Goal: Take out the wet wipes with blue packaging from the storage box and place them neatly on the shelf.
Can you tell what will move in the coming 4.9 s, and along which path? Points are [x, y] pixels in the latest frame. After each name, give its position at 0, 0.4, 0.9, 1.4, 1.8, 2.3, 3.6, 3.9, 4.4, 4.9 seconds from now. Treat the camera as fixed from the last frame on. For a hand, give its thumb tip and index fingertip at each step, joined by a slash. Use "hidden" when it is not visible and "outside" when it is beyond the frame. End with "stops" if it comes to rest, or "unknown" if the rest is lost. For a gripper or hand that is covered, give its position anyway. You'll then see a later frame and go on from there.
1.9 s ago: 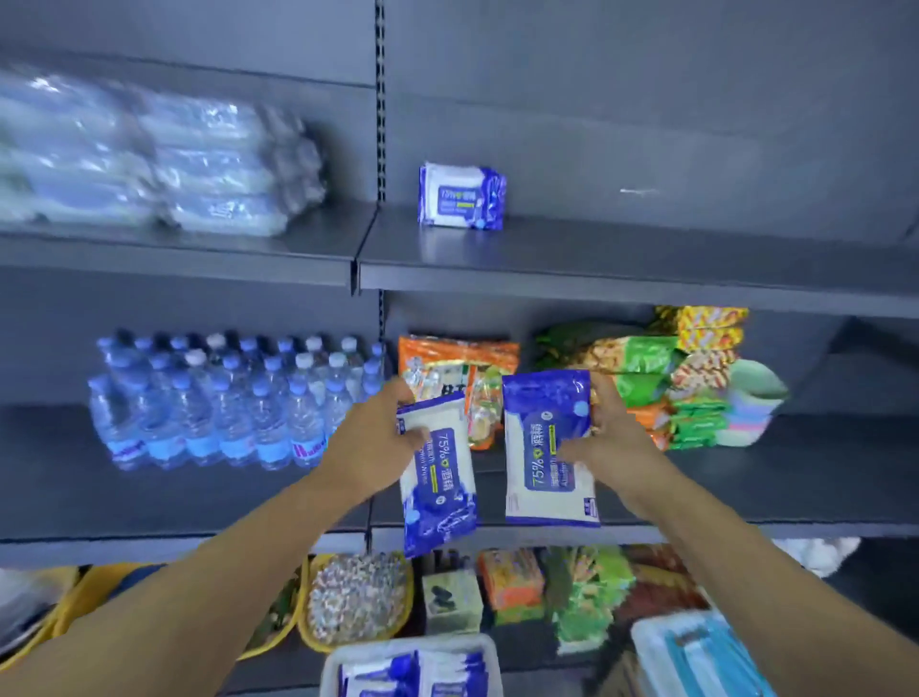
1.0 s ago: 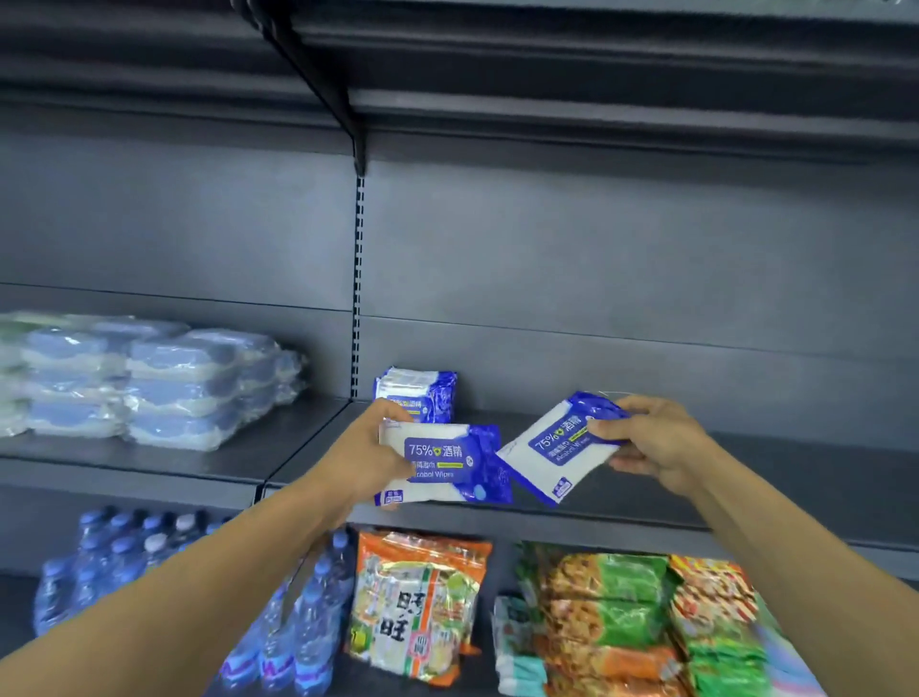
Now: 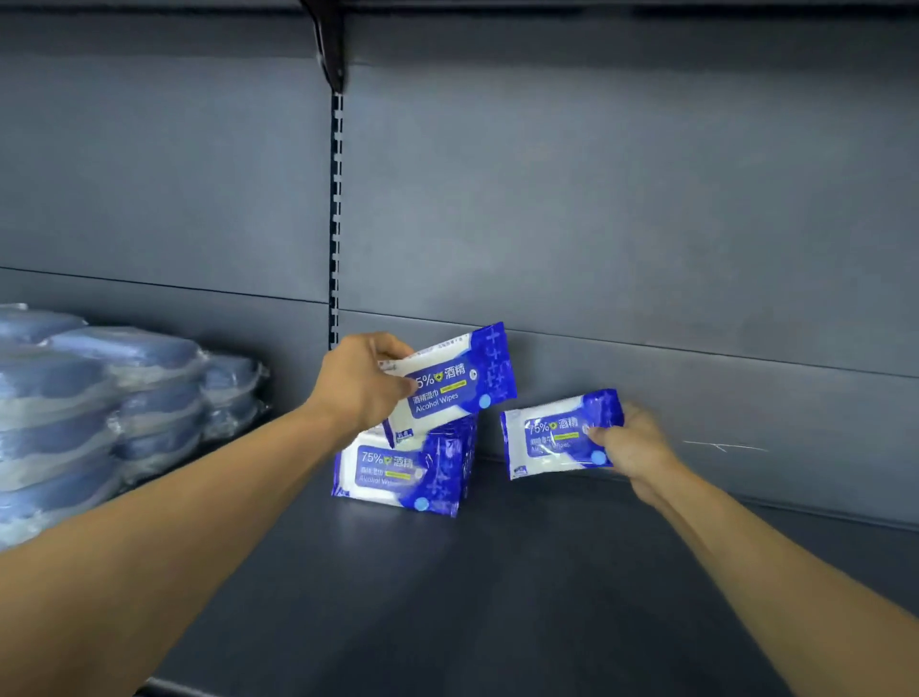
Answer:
blue and white wet wipes pack: [448, 381] [460, 359] [470, 365] [487, 370] [541, 396] [558, 458] [550, 506] [559, 464] [551, 454] [544, 448]
blue and white wet wipes pack: [561, 434] [549, 442] [551, 445] [550, 443] [544, 456] hidden [559, 440] [562, 426] hidden hidden
left hand: [415, 379]/[408, 364] [429, 358]/[422, 347] [444, 358]/[433, 349] [460, 365]/[452, 354] [505, 389]/[512, 375] [538, 438]/[549, 425] [524, 483]/[538, 464] [511, 440]/[530, 405] [519, 429]/[520, 395] [512, 419]/[510, 390]
right hand: [591, 434]/[588, 419] [582, 449]/[584, 437] [582, 446]/[590, 433] [582, 442]/[594, 431] [609, 454]/[605, 438] [615, 418]/[603, 439] [594, 434]/[602, 438] [608, 427]/[591, 441] [582, 453]/[594, 444] [585, 439]/[596, 435]

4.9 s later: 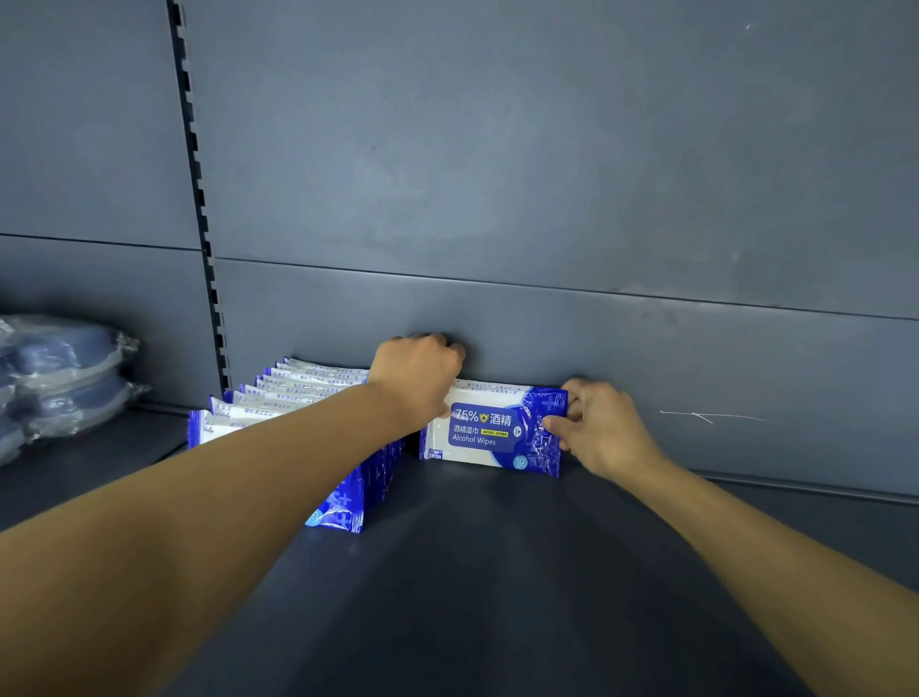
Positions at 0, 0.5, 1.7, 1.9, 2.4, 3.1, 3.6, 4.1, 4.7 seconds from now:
blue and white wet wipes pack: [492, 428] [493, 426] [494, 424] [505, 410] stops
left hand: [449, 395]/[447, 358] [437, 397]/[445, 356] [452, 389]/[447, 341] [459, 389]/[451, 351] outside unknown
right hand: [542, 415]/[556, 410] [541, 428]/[553, 407] [560, 438]/[588, 417] [558, 452]/[582, 421] outside outside outside outside outside

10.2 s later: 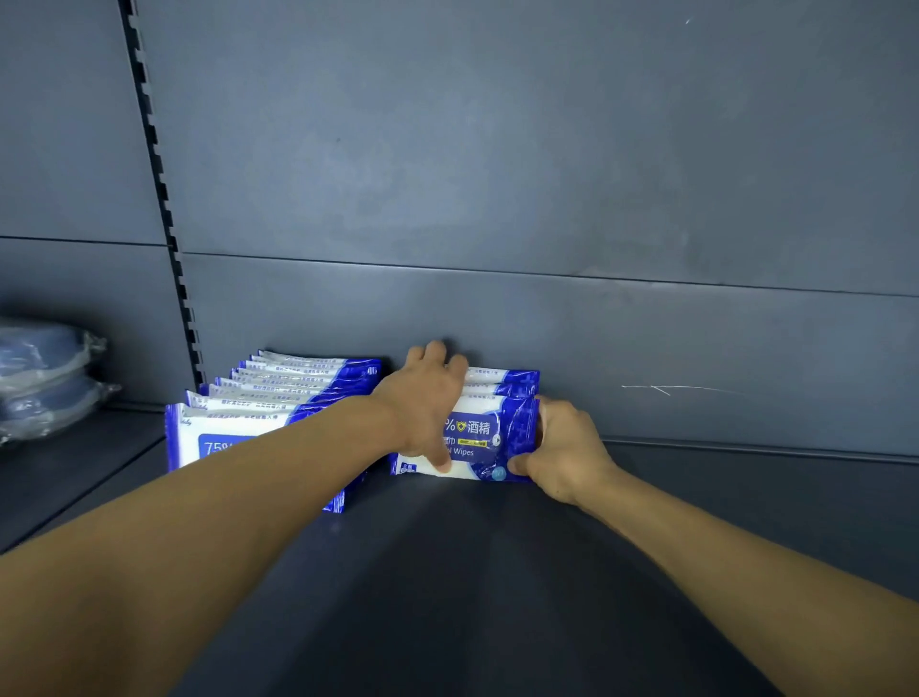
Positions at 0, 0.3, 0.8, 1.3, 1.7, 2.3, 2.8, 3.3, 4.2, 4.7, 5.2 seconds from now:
blue and white wet wipes pack: [468, 437] [480, 420] [478, 416] [475, 416] [474, 415] [429, 447] stops
left hand: [446, 468]/[455, 378] [441, 436]/[438, 348] [433, 439]/[431, 355] [430, 442]/[424, 365] [430, 435]/[438, 354] [309, 620]/[322, 514] unknown
right hand: [507, 463]/[511, 417] [510, 452]/[526, 411] [517, 430]/[522, 405] [513, 437]/[536, 406] [519, 438]/[548, 401] [453, 621]/[492, 511] unknown

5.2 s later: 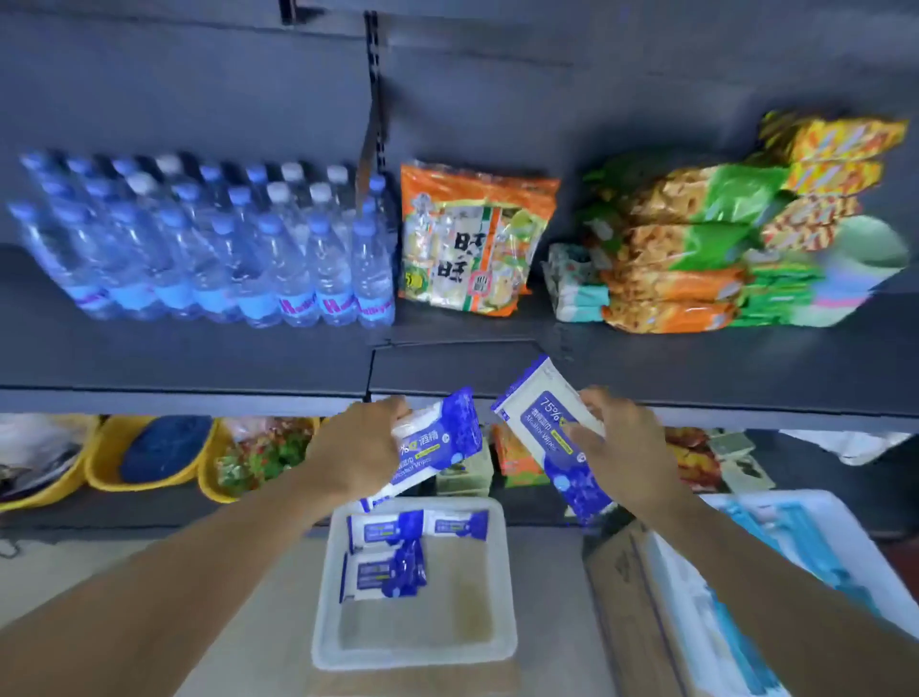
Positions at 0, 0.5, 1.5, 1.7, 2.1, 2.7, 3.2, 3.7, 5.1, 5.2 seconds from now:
blue and white wet wipes pack: [425, 446] [643, 147] outside outside outside outside outside outside outside outside
blue and white wet wipes pack: [557, 437] outside outside outside outside outside outside outside hidden hidden
left hand: [389, 433]/[401, 429] [545, 104]/[603, 99] outside outside outside outside outside outside outside outside
right hand: [570, 418]/[576, 412] outside outside outside outside outside outside outside outside outside

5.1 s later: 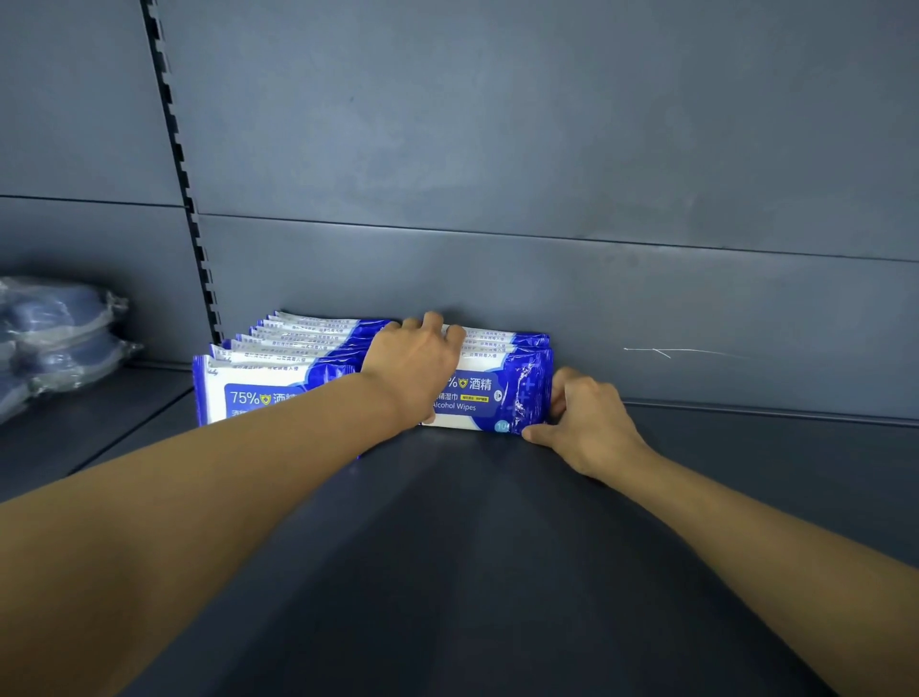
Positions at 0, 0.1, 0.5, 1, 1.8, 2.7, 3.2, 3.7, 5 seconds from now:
blue and white wet wipes pack: [481, 392] [482, 391] [483, 390] [480, 392] [476, 390] [447, 410] [447, 410] hidden hidden
left hand: [427, 404]/[447, 327] [426, 403]/[445, 330] [415, 401]/[438, 329] [424, 383]/[433, 324] [424, 403]/[438, 322] [287, 556]/[289, 450] outside outside outside
right hand: [519, 433]/[543, 401] [522, 430]/[541, 399] [521, 427]/[543, 401] [528, 409]/[540, 394] [524, 423]/[553, 393] [463, 606]/[519, 481] outside outside outside

